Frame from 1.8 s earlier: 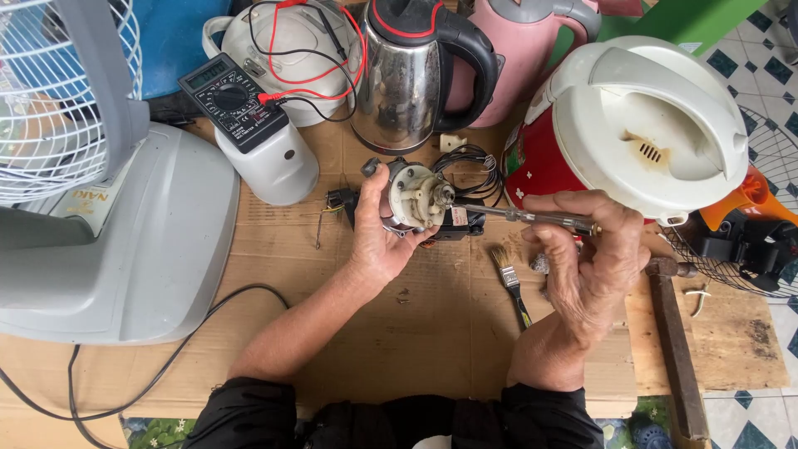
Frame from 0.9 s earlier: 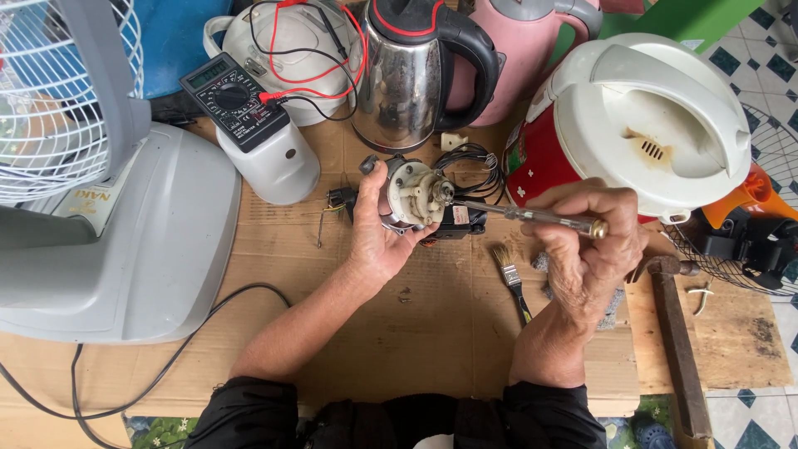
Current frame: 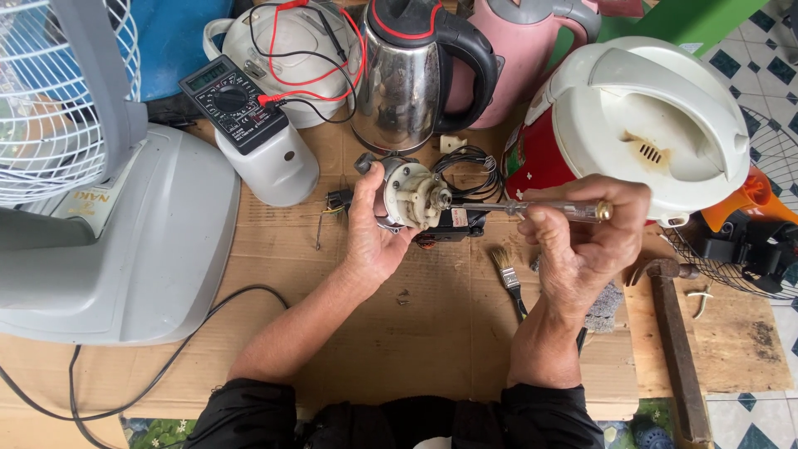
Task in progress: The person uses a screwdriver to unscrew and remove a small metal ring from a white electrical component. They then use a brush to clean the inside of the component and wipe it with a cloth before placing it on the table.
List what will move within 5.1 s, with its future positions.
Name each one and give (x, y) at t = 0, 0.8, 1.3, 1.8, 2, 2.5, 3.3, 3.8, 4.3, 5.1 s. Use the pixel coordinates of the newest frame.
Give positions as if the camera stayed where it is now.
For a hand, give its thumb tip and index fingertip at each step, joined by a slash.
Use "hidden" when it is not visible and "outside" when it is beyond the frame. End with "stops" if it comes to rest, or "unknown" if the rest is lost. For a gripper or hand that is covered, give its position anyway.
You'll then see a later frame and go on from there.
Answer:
white plastic gearbox on metal motor housing: (413, 195) (401, 132) (394, 141) (389, 141) (390, 137) (389, 138) (390, 138) (386, 136) stops
clear-handled tester screwdriver: (529, 208) (518, 205) (509, 207) (501, 204) (501, 203) (497, 199) (495, 194) (493, 190) (495, 192) (487, 187)
left hand: (380, 165)/(406, 171) (340, 96)/(408, 82) (343, 110)/(388, 105) (338, 108)/(380, 100) (339, 104)/(378, 98) (344, 103)/(376, 96) (348, 103)/(369, 93) (342, 100)/(363, 90) (346, 103)/(365, 89) (342, 99)/(358, 91)
right hand: (538, 204)/(578, 198) (538, 238)/(561, 225) (524, 228)/(546, 218) (514, 230)/(529, 201) (507, 222)/(543, 206) (505, 224)/(534, 204) (501, 203)/(521, 188) (491, 205)/(520, 197) (499, 194)/(523, 191) (492, 196)/(515, 186)

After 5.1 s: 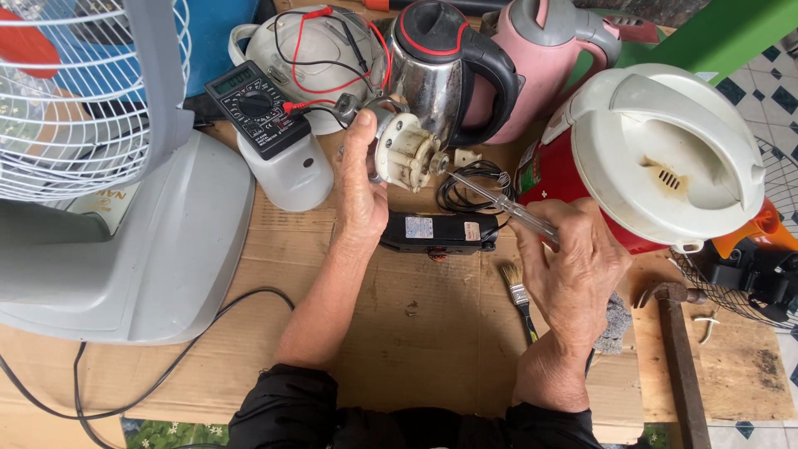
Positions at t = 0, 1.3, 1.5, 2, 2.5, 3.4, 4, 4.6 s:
right hand: (512, 215)/(536, 206) (503, 211)/(528, 202) (507, 208)/(531, 206) (506, 208)/(529, 202) (500, 211)/(520, 208) (504, 207)/(522, 211) (502, 209)/(526, 198) (514, 215)/(535, 200)

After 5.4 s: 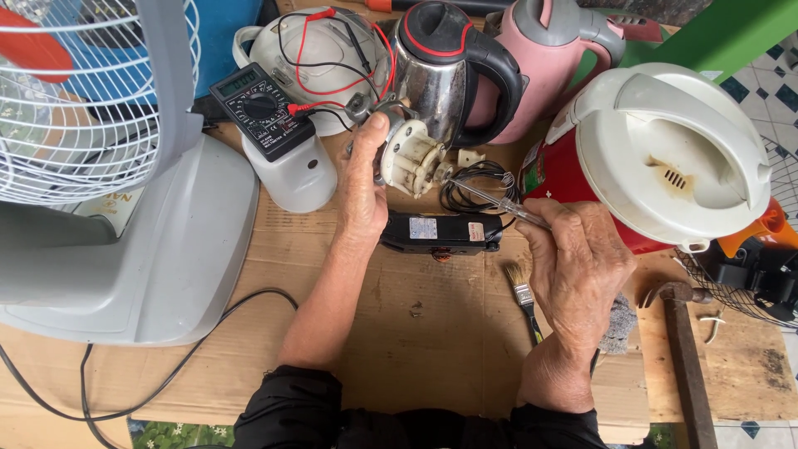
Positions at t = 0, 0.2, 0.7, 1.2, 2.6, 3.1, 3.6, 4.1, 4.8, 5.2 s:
white plastic gearbox on metal motor housing: (410, 153) (414, 151) (407, 151) (409, 148) (446, 131) (446, 135) (440, 130) (445, 136) (431, 131) (439, 136)
clear-handled tester screwdriver: (506, 206) (505, 207) (505, 201) (502, 200) (543, 202) (542, 206) (532, 204) (533, 208) (517, 199) (526, 200)
left hand: (381, 116)/(392, 109) (389, 110)/(396, 105) (373, 110)/(386, 109) (381, 111)/(387, 104) (406, 95)/(428, 89) (409, 98)/(426, 92) (391, 93)/(415, 84) (406, 89)/(419, 94) (388, 100)/(407, 86) (400, 97)/(410, 87)
right hand: (517, 215)/(526, 201) (514, 216)/(521, 209) (507, 206)/(521, 195) (505, 199)/(510, 205) (527, 231)/(566, 209) (538, 211)/(557, 200) (535, 208)/(542, 207) (535, 216)/(548, 209) (533, 205)/(531, 194) (525, 205)/(540, 195)

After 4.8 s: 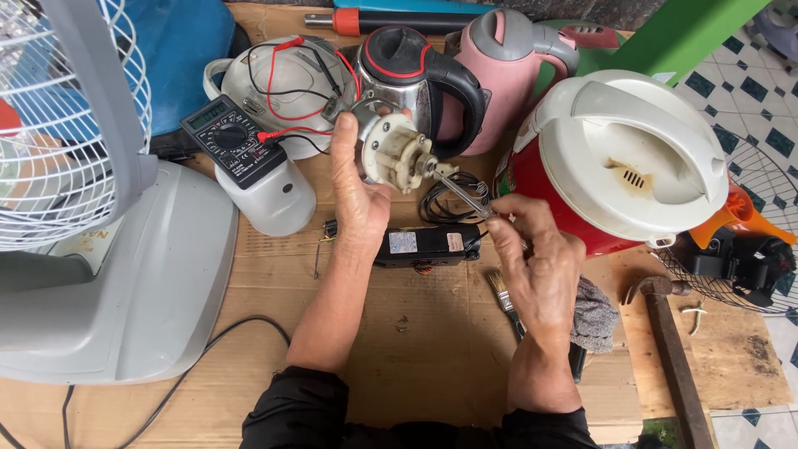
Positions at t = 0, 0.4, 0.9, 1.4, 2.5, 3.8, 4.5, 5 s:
white plastic gearbox on metal motor housing: (397, 150) (404, 154) (409, 153) (413, 157) (418, 160) (429, 185) (439, 186) (436, 192)
clear-handled tester screwdriver: (481, 210) (489, 210) (486, 203) (501, 226) (501, 224) (512, 200) (467, 175) (465, 177)
left hand: (351, 123)/(371, 108) (362, 119)/(374, 108) (366, 120)/(380, 112) (374, 116)/(385, 116) (383, 124)/(408, 121) (377, 159)/(451, 140) (381, 164)/(413, 146) (398, 164)/(431, 145)
right hand: (496, 215)/(495, 204) (489, 215)/(502, 204) (504, 214)/(510, 208) (514, 235)/(525, 227) (507, 232)/(523, 229) (464, 233)/(501, 204) (452, 212)/(472, 168) (459, 217)/(478, 160)

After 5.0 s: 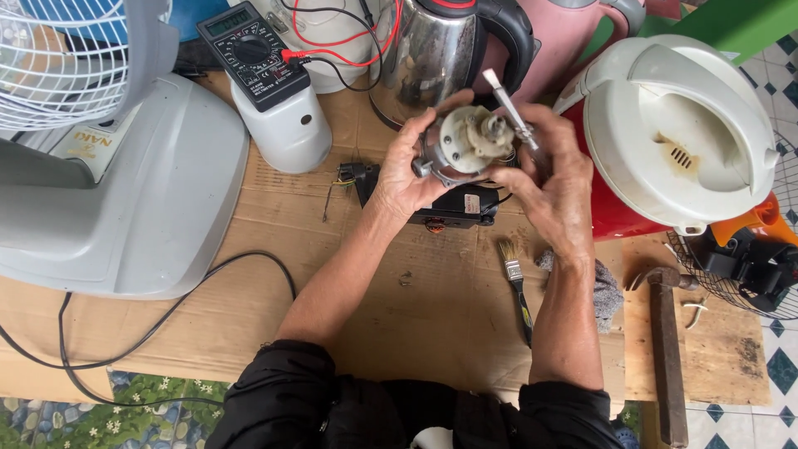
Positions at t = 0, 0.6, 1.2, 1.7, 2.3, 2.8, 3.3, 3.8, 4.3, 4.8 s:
white plastic gearbox on metal motor housing: (466, 142) (407, 91) (431, 98) (446, 119) (456, 153) (464, 146) (468, 145) (464, 140) stops
clear-handled tester screwdriver: (516, 117) (490, 193) (466, 262) stops
small metal screw: (407, 274) (407, 274) hidden hidden (531, 188) (523, 163) (519, 155) stops
left hand: (429, 108)/(467, 92) (358, 83)/(425, 60) (369, 83)/(418, 25) (394, 66)/(455, 55) (413, 118)/(469, 53) (420, 115)/(472, 59) (424, 112)/(486, 80) (422, 106)/(486, 82) (429, 103)/(488, 88) (426, 99)/(488, 90)
right hand: (489, 172)/(520, 111) (472, 270)/(475, 262) (416, 277)/(411, 272) (412, 276)/(411, 270) (536, 189)/(542, 192) (534, 156)/(535, 164) (529, 158)/(521, 157) (514, 147)/(528, 141) (531, 139)/(531, 147) (533, 145)/(533, 147)

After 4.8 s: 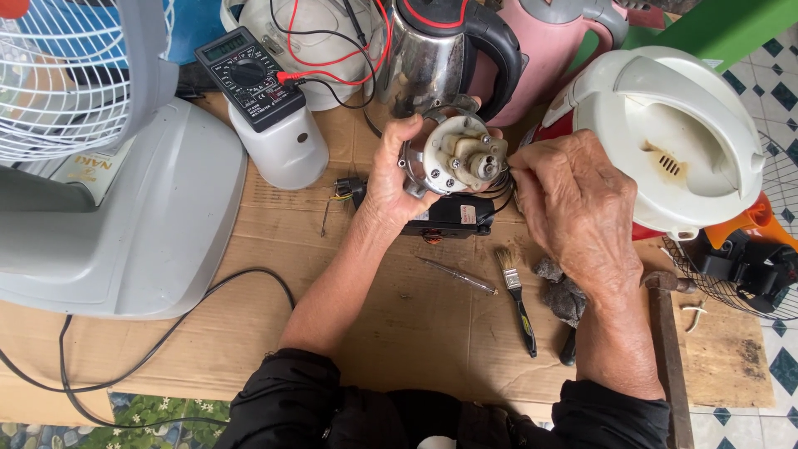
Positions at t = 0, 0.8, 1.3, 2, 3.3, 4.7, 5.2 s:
white plastic gearbox on metal motor housing: (456, 153) (442, 148) (432, 142) (426, 145) (438, 151) (440, 152) (444, 154)
clear-handled tester screwdriver: (459, 274) (459, 274) (463, 269) (601, 197) (593, 193) (577, 214) (571, 210)
small metal screw: (506, 166) (498, 161) (488, 153) (499, 165) stops
left hand: (418, 116)/(478, 105) (410, 91)/(453, 88) (403, 97)/(445, 93) (383, 110)/(428, 105) (402, 114)/(458, 96) (403, 117)/(458, 104) (407, 121)/(448, 98)
right hand: (523, 158)/(524, 161) (502, 216)/(514, 225) (486, 286)/(488, 277) (665, 218)/(679, 212) (650, 232)/(657, 211) (613, 260)/(622, 246) (601, 250)/(607, 232)

